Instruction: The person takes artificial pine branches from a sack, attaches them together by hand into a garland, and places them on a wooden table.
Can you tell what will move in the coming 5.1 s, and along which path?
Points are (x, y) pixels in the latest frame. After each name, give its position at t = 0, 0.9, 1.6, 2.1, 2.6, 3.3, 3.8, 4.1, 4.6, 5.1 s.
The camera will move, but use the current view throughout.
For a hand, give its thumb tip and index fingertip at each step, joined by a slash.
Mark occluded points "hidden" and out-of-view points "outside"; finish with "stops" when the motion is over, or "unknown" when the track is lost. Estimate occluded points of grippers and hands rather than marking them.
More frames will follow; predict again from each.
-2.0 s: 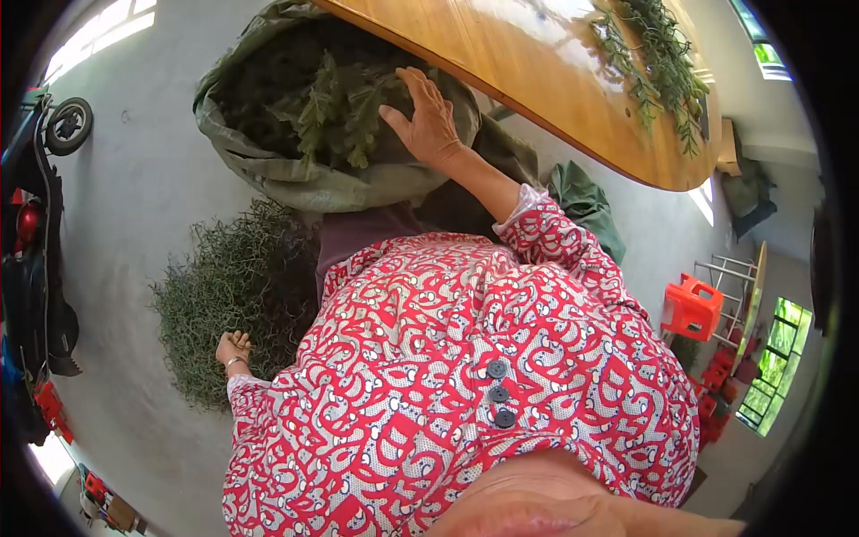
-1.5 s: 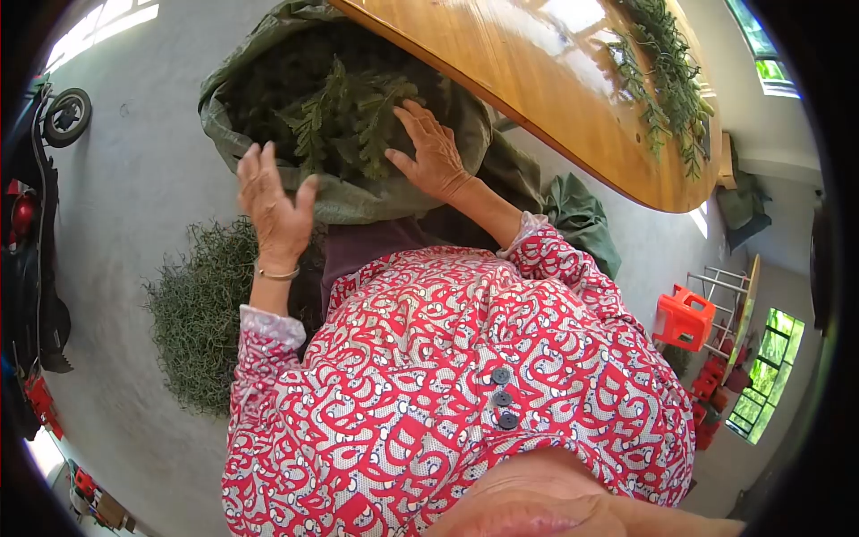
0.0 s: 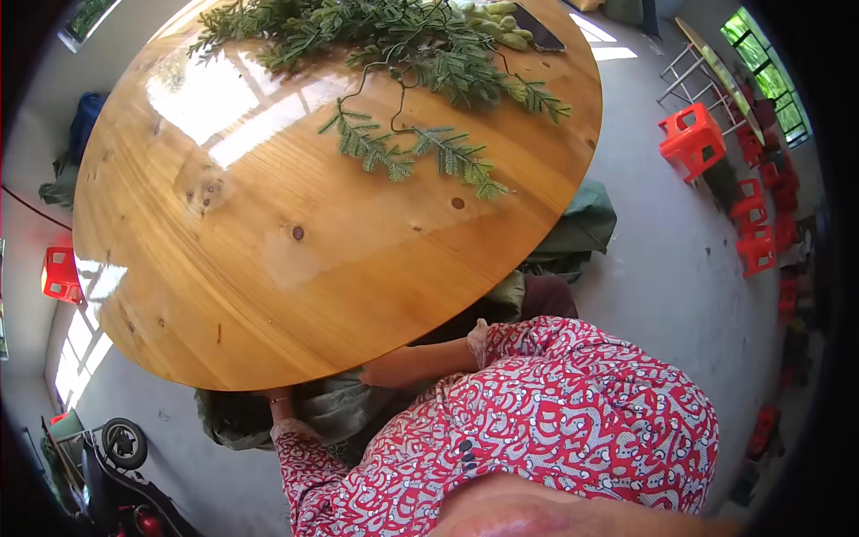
artificial pine branch with wire stem: (400, 141) (400, 141) (324, 168) (321, 242) (378, 304) (365, 320) (402, 344) (331, 399) (345, 338) (391, 318)
left hand: (290, 370)/(274, 360) (268, 224)/(274, 209) (263, 129)/(272, 129) (245, 217)/(259, 216) (342, 255)/(347, 262) (359, 278)/(362, 284) (400, 367)/(397, 364) (308, 363)/(303, 381) (270, 287)/(288, 298) (329, 269)/(344, 290)
right hand: (377, 381)/(376, 379) (440, 333)/(438, 333) (435, 323)/(430, 321) (467, 280)/(454, 276) (396, 284)/(379, 267) (399, 316)/(404, 317) (422, 352)/(425, 347) (480, 307)/(493, 302) (410, 274)/(411, 258) (380, 317)/(383, 312)

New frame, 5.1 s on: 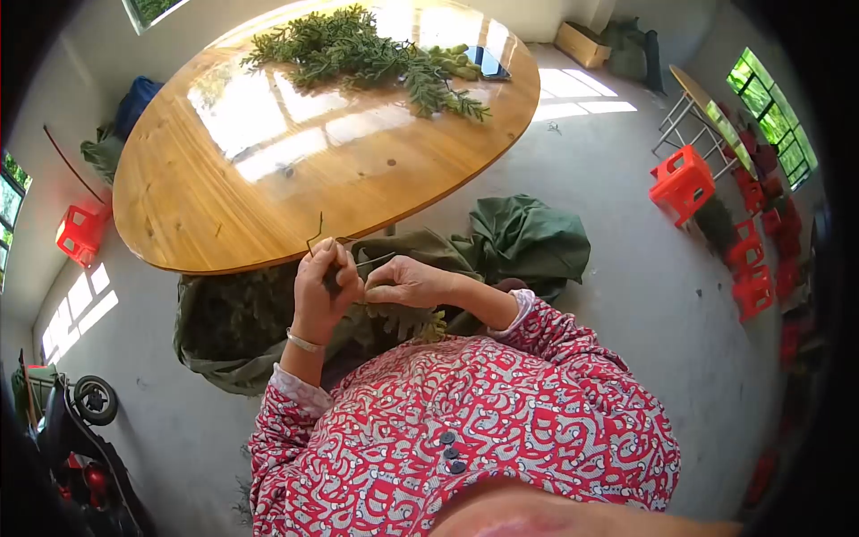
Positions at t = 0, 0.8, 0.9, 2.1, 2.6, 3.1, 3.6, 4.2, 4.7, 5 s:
artificial pine branch with wire stem: (378, 303) (348, 302) (352, 306) (354, 408) (213, 460) hidden hidden hidden hidden hidden
artificial pine branch with wire stem: (440, 98) (440, 98) (440, 98) (440, 98) (440, 98) (440, 98) (440, 98) (477, 94) (393, 160) (378, 197)
left hand: (325, 238)/(337, 260) (324, 238)/(337, 254) (319, 233)/(332, 245) (323, 390)/(326, 416) (199, 456)/(207, 456) (256, 466)/(255, 465) (297, 298)/(272, 276) (272, 330)/(252, 309) (300, 322)/(308, 301) (410, 141)/(394, 125)
right hand: (368, 299)/(371, 297) (377, 308)/(361, 298) (370, 316)/(357, 301) (386, 405)/(386, 396) (304, 364)/(309, 356) (283, 306)/(272, 272) (347, 330)/(334, 314) (488, 116)/(508, 94) (425, 203)/(428, 186) (391, 217)/(395, 199)

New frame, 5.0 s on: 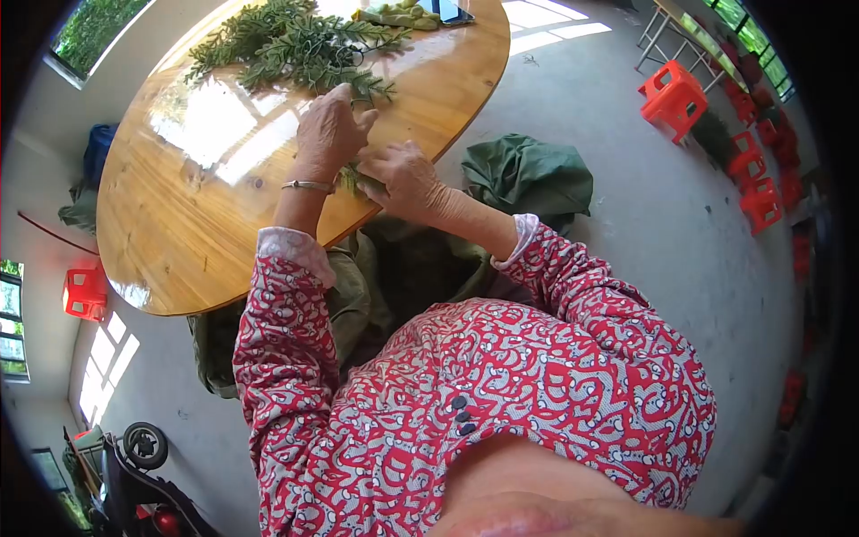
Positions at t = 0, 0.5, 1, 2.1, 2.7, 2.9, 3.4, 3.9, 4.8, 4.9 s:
artificial pine branch with wire stem: (349, 172) (358, 231) (291, 274) (316, 301) (320, 282) (323, 290) (348, 292) (349, 288) (378, 360) (381, 356)
tangled bunch of artificial pine branches: (319, 56) (322, 74) (320, 85) hidden hidden hidden hidden hidden hidden hidden
left hand: (366, 110)/(346, 99) (357, 162)/(353, 160) (223, 228)/(244, 205) (253, 220)/(274, 210) (266, 220)/(290, 215) (267, 220)/(292, 217) (284, 214)/(303, 209) (281, 236)/(294, 226) (392, 378)/(385, 376) (387, 377)/(380, 376)
right hand: (363, 188)/(363, 170) (330, 131)/(331, 121) (339, 113)/(344, 91) (330, 203)/(335, 216) (343, 232)/(351, 237) (346, 230)/(347, 229) (332, 276)/(330, 264) (348, 275)/(338, 269) (409, 346)/(420, 331) (425, 342)/(436, 326)

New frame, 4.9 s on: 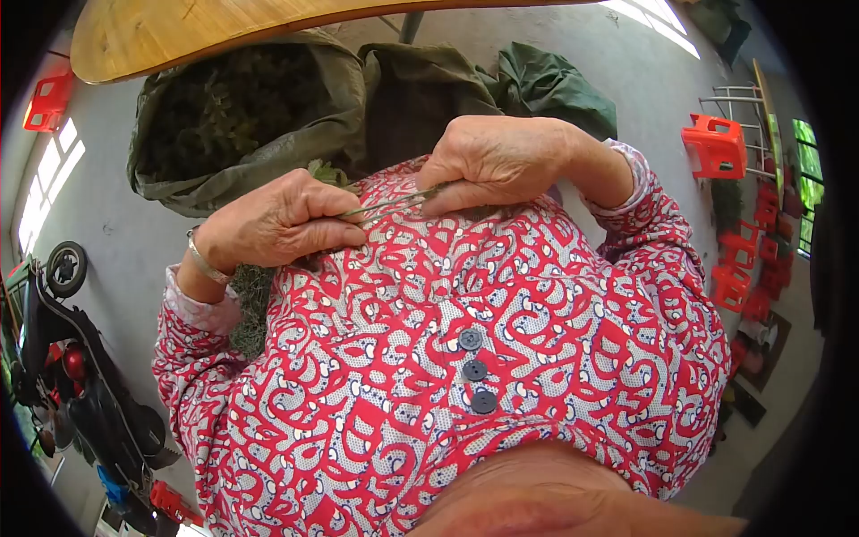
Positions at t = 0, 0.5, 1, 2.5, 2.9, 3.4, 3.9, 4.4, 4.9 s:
artificial pine branch with wire stem: (383, 205) (264, 137) (361, 79) hidden hidden hidden hidden hidden hidden
left hand: (352, 246)/(338, 239) (210, 76)/(228, 89) (317, 16)/(338, 30) (229, 321)/(224, 318) (200, 224)/(217, 220) outside outside unknown
right hand: (440, 210)/(460, 193) (425, 109)/(437, 98) (359, 130)/(346, 80) (264, 110)/(243, 83) outside outside outside outside outside

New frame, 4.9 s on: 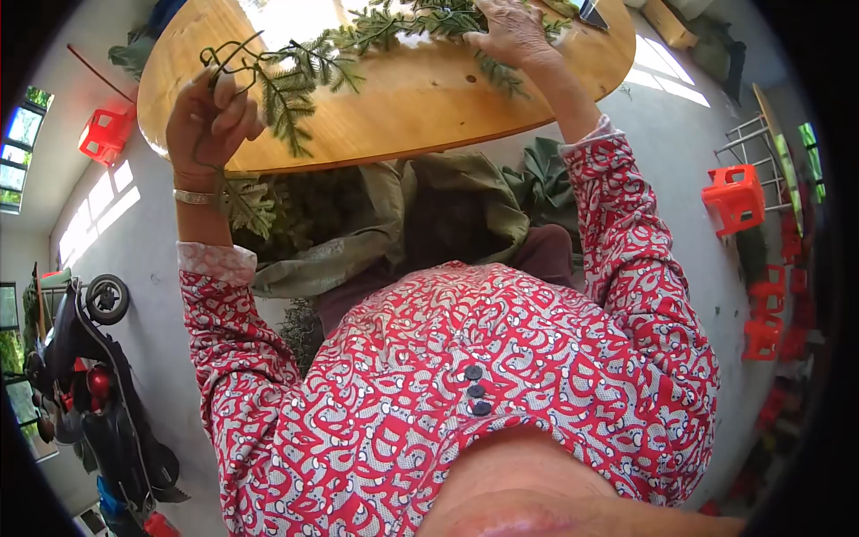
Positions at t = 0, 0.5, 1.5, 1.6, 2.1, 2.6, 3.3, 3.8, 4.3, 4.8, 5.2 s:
artificial pine branch with wire stem: (268, 91) (334, 100) (408, 158) (410, 158) (406, 176) (374, 209) (363, 227) (361, 268) (247, 292) (265, 280) (308, 239)
tangled bunch of artificial pine branches: (436, 27) (474, 49) stops
left hand: (203, 72)/(212, 105) (286, 61)/(293, 97) (335, 97)/(347, 127) (346, 107)/(367, 122) (355, 125)/(367, 149) (352, 126)/(356, 150) (331, 125)/(354, 143) (347, 218)/(346, 248) (182, 274)/(197, 279) (199, 247)/(215, 243) (233, 185)/(250, 182)
right hand: (474, 32)/outside (366, 84)/(377, 46) (424, 134)/(413, 130) (430, 130)/(411, 129) (429, 148)/(411, 158) (422, 160)/(410, 169) (382, 220)/(369, 203) (393, 255)/(408, 243) (332, 211)/(352, 207) (284, 206)/(277, 171) (310, 218)/(311, 214)

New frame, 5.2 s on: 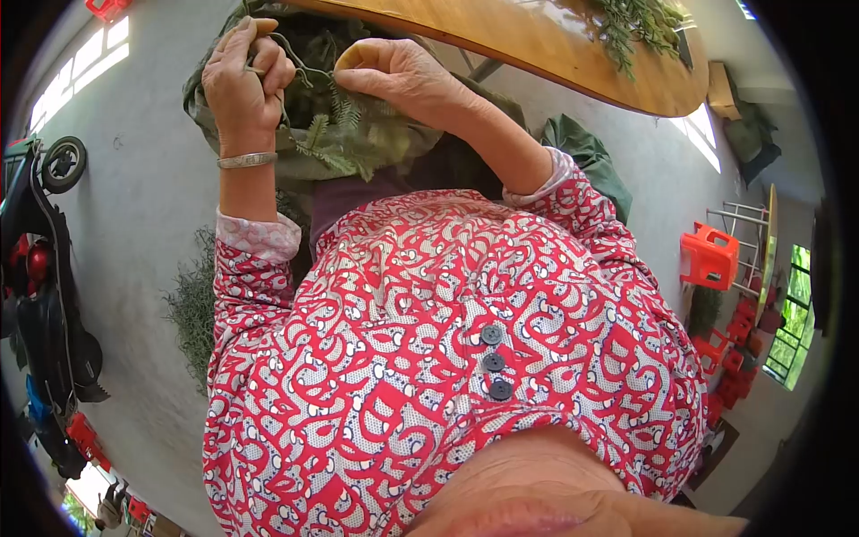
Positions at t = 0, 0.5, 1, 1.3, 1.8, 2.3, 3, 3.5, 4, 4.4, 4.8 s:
artificial pine branch with wire stem: (319, 110) (377, 82) (410, 88) (421, 160) (129, 205) hidden hidden hidden hidden hidden hidden
tangled bunch of artificial pine branches: (634, 27) (634, 27) (634, 27) (634, 27) (634, 27) (634, 27) (634, 27) (634, 27) outside outside outside
left hand: (254, 21)/(276, 23) outside (338, 1)/(364, 10) (399, 78)/(394, 112) (118, 175)/(126, 172) (185, 205)/(186, 202) (612, 3)/outside outside unknown
right hand: (334, 85)/(333, 84) (371, 107)/(374, 108) (406, 143)/(412, 139) (443, 189)/(453, 181) (520, 160)/(528, 157) (491, 154)/(498, 148) (461, 184)/(459, 182) (628, 20)/(687, 24) outside (592, 6)/(613, 13) outside

